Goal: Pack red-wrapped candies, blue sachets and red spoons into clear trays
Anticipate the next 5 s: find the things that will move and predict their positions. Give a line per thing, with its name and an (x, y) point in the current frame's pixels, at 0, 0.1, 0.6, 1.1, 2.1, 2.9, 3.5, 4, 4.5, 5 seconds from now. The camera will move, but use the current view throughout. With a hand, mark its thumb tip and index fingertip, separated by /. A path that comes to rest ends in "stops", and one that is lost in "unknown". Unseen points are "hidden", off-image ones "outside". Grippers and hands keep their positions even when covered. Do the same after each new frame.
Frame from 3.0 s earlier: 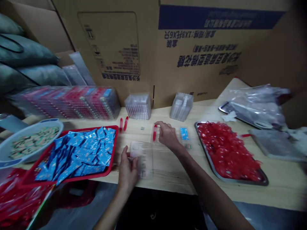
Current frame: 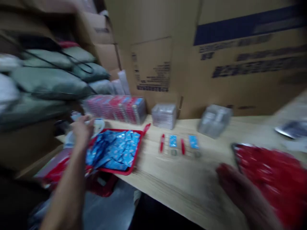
red-wrapped candy: hidden (214, 166) (206, 162) (200, 161) (205, 167) (200, 171) (200, 168) (200, 170) (205, 173) (197, 161)
left hand: (92, 118)/(93, 119) (105, 118)/(105, 120) (211, 162)/(208, 161) (203, 164)/(202, 155) (210, 167)/(207, 163) (206, 178)/(207, 167) (206, 173)/(204, 165) (204, 172)/(204, 167) (211, 174)/(209, 170) (204, 163)/(207, 163)

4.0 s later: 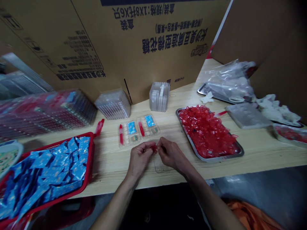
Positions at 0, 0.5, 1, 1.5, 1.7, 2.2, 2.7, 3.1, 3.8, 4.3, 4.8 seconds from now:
red-wrapped candy: (154, 148) (158, 148) (150, 142) (155, 139) hidden hidden hidden (165, 144) (163, 144) (162, 140) (162, 140)
left hand: (156, 148)/(156, 144) (160, 148)/(159, 145) (155, 140)/(158, 139) (158, 138)/(161, 138) (159, 140)/(162, 140) (161, 141)/(164, 142) (164, 142)/(169, 136) (168, 142)/(168, 138) (167, 146)/(165, 141) (155, 144)/(152, 140) (164, 147)/(167, 147)
right hand: (160, 148)/(159, 149) (160, 150)/(159, 149) (175, 163)/(164, 155) (174, 166)/(163, 157) (173, 168)/(162, 159) (172, 168)/(161, 160) (187, 135)/(175, 133) (170, 143)/(165, 135) (166, 147)/(164, 145) (200, 128)/(201, 125) (196, 129)/(199, 125)

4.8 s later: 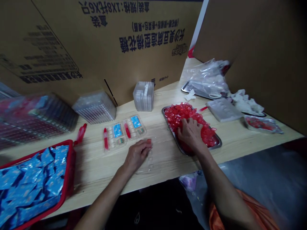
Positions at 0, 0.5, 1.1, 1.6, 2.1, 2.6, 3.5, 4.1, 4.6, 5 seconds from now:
red-wrapped candy: hidden (156, 133) (148, 146) stops
red-wrapped candy: hidden hidden (124, 133) (144, 139) (146, 141) (144, 142) (140, 152) (148, 152) (147, 148) (147, 146)
red-wrapped candy: hidden hidden (159, 146) (159, 140) (159, 135) (159, 135) (156, 141) (154, 145) hidden hidden
left hand: (150, 147)/(153, 147) (152, 136)/(154, 133) (128, 131)/(128, 129) (146, 139)/(145, 137) (144, 142)/(144, 140) (142, 144)/(145, 143) (142, 154)/(140, 148) (151, 150)/(150, 143) (148, 148)/(148, 140) (150, 149)/(148, 145)
right hand: (180, 126)/(182, 123) (162, 137)/(160, 135) (164, 142)/(162, 143) (160, 135)/(157, 132) (148, 145)/(144, 143) (147, 145)/(143, 144) (166, 139)/(159, 134) (158, 148)/(151, 144) (153, 149)/(148, 146) (150, 151)/(149, 150)

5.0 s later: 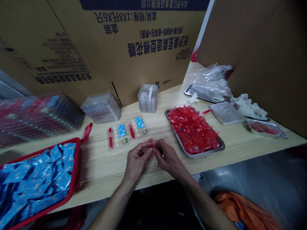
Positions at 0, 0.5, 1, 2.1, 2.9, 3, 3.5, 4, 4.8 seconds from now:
red-wrapped candy: (152, 146) (153, 147) (153, 151) (153, 151) (153, 151) (153, 151) (153, 151) (153, 151) (151, 156)
red-wrapped candy: hidden hidden (155, 158) (155, 158) (155, 158) (155, 158) (155, 158) (155, 158) (151, 164)
left hand: (155, 149)/(153, 144) (153, 148)/(152, 145) (154, 150)/(150, 146) (155, 158)/(151, 149) (154, 144)/(154, 140) (154, 144)/(154, 140) (155, 148)/(156, 140) (154, 161)/(155, 159) (132, 145)/(131, 145)
right hand: (155, 150)/(153, 149) (154, 152)/(151, 149) (167, 145)/(163, 140) (162, 148)/(159, 148) (156, 146)/(154, 146) (155, 147)/(155, 147) (157, 148)/(154, 148) (162, 151)/(158, 147) (163, 186)/(150, 171)

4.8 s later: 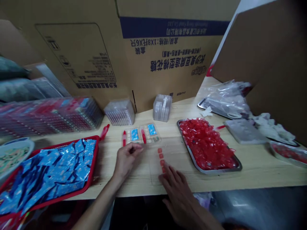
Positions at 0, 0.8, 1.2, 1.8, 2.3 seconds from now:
clear plastic tray lid: (160, 165) (161, 140) (150, 146) (154, 144) (153, 143)
clear tray with blue sachet and red spoon: (151, 134) (154, 144) stops
red-wrapped candy: (160, 151) (158, 132) (146, 135) (151, 135) (150, 136)
red-wrapped candy: (161, 156) (162, 136) (148, 139) (152, 140) (151, 140)
red-wrapped candy: (162, 163) (167, 139) (151, 144) (153, 144) hidden
red-wrapped candy: (164, 169) (170, 142) (152, 148) hidden hidden
left hand: (146, 148)/(145, 148) (156, 158)/(155, 145) unknown
right hand: (172, 195)/(160, 177) (176, 143)/(178, 134) (160, 148)/(163, 138) (166, 151)/(165, 140) (165, 151)/(160, 146)

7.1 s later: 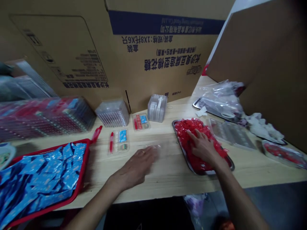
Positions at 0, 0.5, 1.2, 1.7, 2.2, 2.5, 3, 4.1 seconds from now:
clear plastic tray lid: (158, 155) (156, 155) (153, 154) (153, 154) (153, 154) (151, 153) (149, 150) (150, 149)
red-wrapped candy: hidden hidden (160, 136) (148, 137) (137, 135) hidden hidden hidden
red-wrapped candy: hidden hidden (164, 150) (161, 145) hidden hidden hidden hidden
left hand: (147, 169)/(157, 161) (160, 173)/(164, 162) (164, 137)/(164, 136) (151, 139)/(149, 135) (146, 136)/(144, 133) (150, 139)/(153, 139) (152, 137)/(154, 138) (149, 142)/(151, 139)

